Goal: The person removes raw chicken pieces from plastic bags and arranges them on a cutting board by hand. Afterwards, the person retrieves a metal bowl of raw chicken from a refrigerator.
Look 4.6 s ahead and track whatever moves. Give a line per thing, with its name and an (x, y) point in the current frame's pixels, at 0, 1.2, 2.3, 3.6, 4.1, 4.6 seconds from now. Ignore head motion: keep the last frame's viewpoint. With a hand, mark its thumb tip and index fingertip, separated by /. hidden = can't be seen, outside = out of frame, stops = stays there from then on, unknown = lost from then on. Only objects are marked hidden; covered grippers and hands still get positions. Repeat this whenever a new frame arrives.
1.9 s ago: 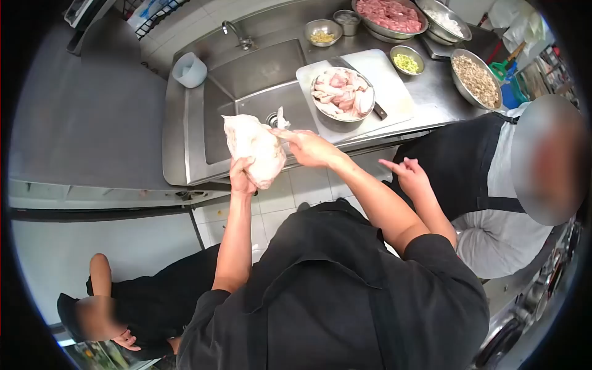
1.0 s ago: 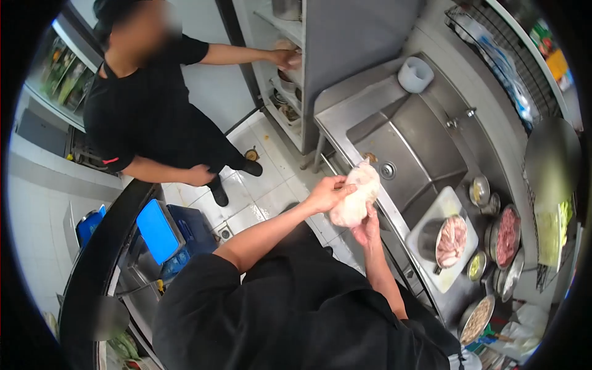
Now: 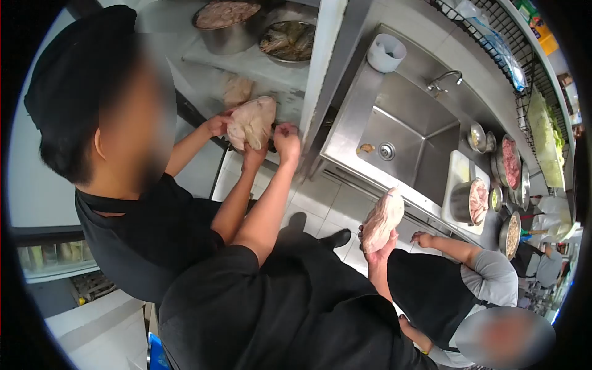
plastic bag of raw chicken: (382, 221) (370, 206) (396, 210) (400, 213) (401, 211) (404, 220)
plastic bag of raw chicken: (252, 123) (245, 139) (379, 191) (373, 186) (379, 170) (385, 183)
left hand: (291, 124)/(292, 124) (235, 154)/(235, 137) (373, 182)/(377, 180) (361, 168)/(380, 180) (374, 167)/(389, 175) (378, 177)/(392, 187)
right hand: (395, 229)/(379, 215) (384, 210)/(368, 198) (404, 216)/(394, 204) (413, 221)/(406, 210) (413, 221)/(407, 208) (416, 230)/(411, 215)

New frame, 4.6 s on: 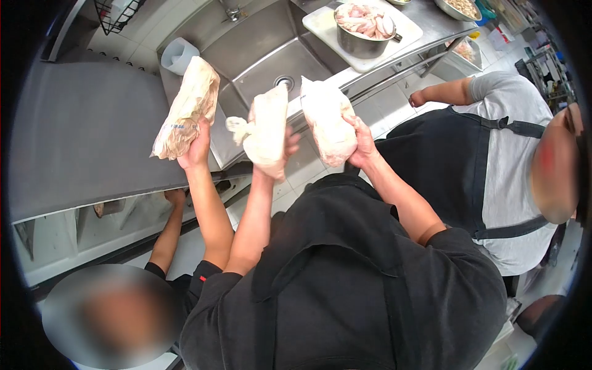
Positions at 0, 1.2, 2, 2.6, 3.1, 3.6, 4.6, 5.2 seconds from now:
plastic bag of raw chicken: (329, 122) (332, 147) (325, 159) (274, 145) (258, 151) (270, 145) (268, 145) (245, 154)
plastic bag of raw chicken: (267, 130) (307, 117) (294, 134) (249, 165) (246, 174) (253, 170) (253, 172) (230, 173)
left hand: (262, 132)/(283, 121) (315, 164)/(278, 112) (277, 155)/(266, 119) (229, 149)/(253, 133) (243, 156)/(248, 139) (243, 150)/(256, 131) (240, 149)/(256, 132) (208, 116)/(188, 93)
right hand: (347, 114)/(331, 110) (334, 124)/(313, 109) (309, 139)/(294, 129) (274, 137)/(273, 125) (263, 141)/(255, 112) (268, 114)/(266, 109) (258, 116)/(265, 115) (236, 141)/(244, 123)

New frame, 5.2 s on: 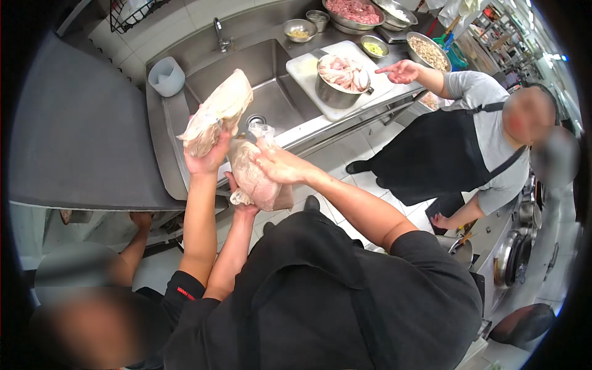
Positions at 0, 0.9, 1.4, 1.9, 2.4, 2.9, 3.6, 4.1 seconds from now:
plastic bag of raw chicken: (259, 171) (224, 239) (170, 217) (133, 199) hidden hidden hidden hidden
plastic bag of raw chicken: (242, 188) (211, 252) (140, 231) hidden hidden hidden hidden hidden
left hand: (230, 131)/(215, 105) (159, 194)/(168, 176) (151, 243)/(157, 214) (126, 205)/(128, 201) (222, 204)/(228, 207) (227, 139)/(238, 139) (222, 74)/(230, 72) (224, 57)/(232, 58)
right hand: (254, 158)/(258, 144) (296, 125)/(304, 110) (346, 81)/(348, 79) (312, 118)/(310, 117) (268, 126)/(267, 130) (247, 40)/(243, 42) (222, 51)/(222, 54) (233, 48)/(233, 51)

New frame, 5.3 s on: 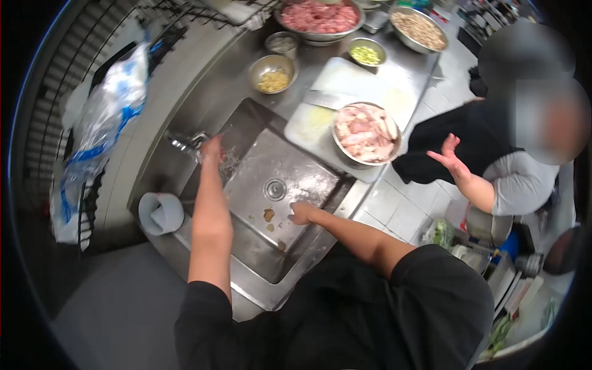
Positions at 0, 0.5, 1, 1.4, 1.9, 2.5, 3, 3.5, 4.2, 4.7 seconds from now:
left hand: (215, 132)/(216, 139) (256, 166)/(259, 168) (339, 172)/(335, 171) (311, 193)/(302, 193) (332, 138)/(333, 128) (331, 120)/(338, 123) (338, 123)/(330, 120) (334, 128)/(334, 121) (336, 114)/(336, 115) (365, 141)/(350, 134)
right hand: (291, 217)/(293, 208) (314, 202)/(308, 197) (370, 192)/(364, 184) (409, 164)/(405, 157) (351, 122)/(356, 122) (384, 156)/(372, 144) (366, 106)/(358, 101) (346, 119)/(348, 120) (377, 138)/(372, 130) (403, 121)/(394, 115)

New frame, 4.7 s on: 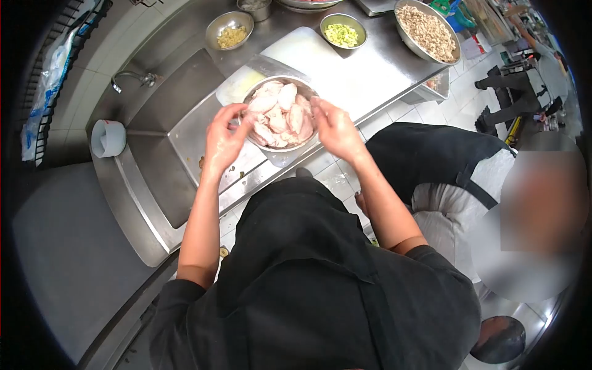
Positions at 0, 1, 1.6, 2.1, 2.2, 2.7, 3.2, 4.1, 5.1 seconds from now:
metal pot of raw chicken wings: (280, 114) (282, 107) (286, 110) (287, 106) (288, 107) (283, 107) (283, 107) (290, 107) (292, 108)
left hand: (251, 118)/(244, 106) (277, 130)/(269, 107) (277, 119)/(263, 84) (274, 122)/(269, 99) (272, 118)/(270, 100) (231, 130)/(230, 124) (221, 152)/(220, 150) (260, 123)/(262, 131) (260, 118)/(262, 123)
right hand: (313, 109)/(311, 99) (263, 82)/(280, 88) (285, 91)/(279, 92) (316, 85)/(310, 83) (319, 90)/(312, 87) (311, 72)/(306, 66) (277, 104)/(272, 99) (286, 118)/(283, 116) (272, 120)/(271, 115)

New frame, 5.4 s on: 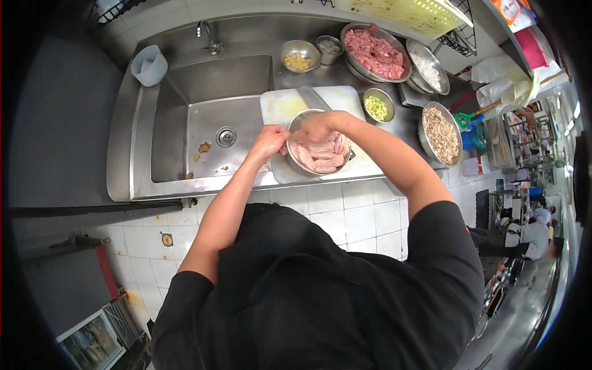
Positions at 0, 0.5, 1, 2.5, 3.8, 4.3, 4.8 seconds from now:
metal pot of raw chicken wings: (318, 142) (318, 143) (316, 145) (124, 265) hidden hidden hidden
steel refrigerator door: (97, 213) (97, 213) hidden (51, 303) (38, 275) (61, 217) hidden
left hand: (290, 133)/(288, 139) (291, 134)/(289, 141) (242, 150)/(243, 151) (82, 316)/(80, 311) (74, 290)/(80, 290) (142, 197)/(148, 196) (194, 92)/(202, 96)
right hand: (302, 142)/(304, 143) (343, 143)/(332, 133) (313, 127)/(309, 123) (133, 264)/(133, 265) (175, 128)/(174, 131) (216, 68)/(214, 74) (196, 75)/(199, 77)

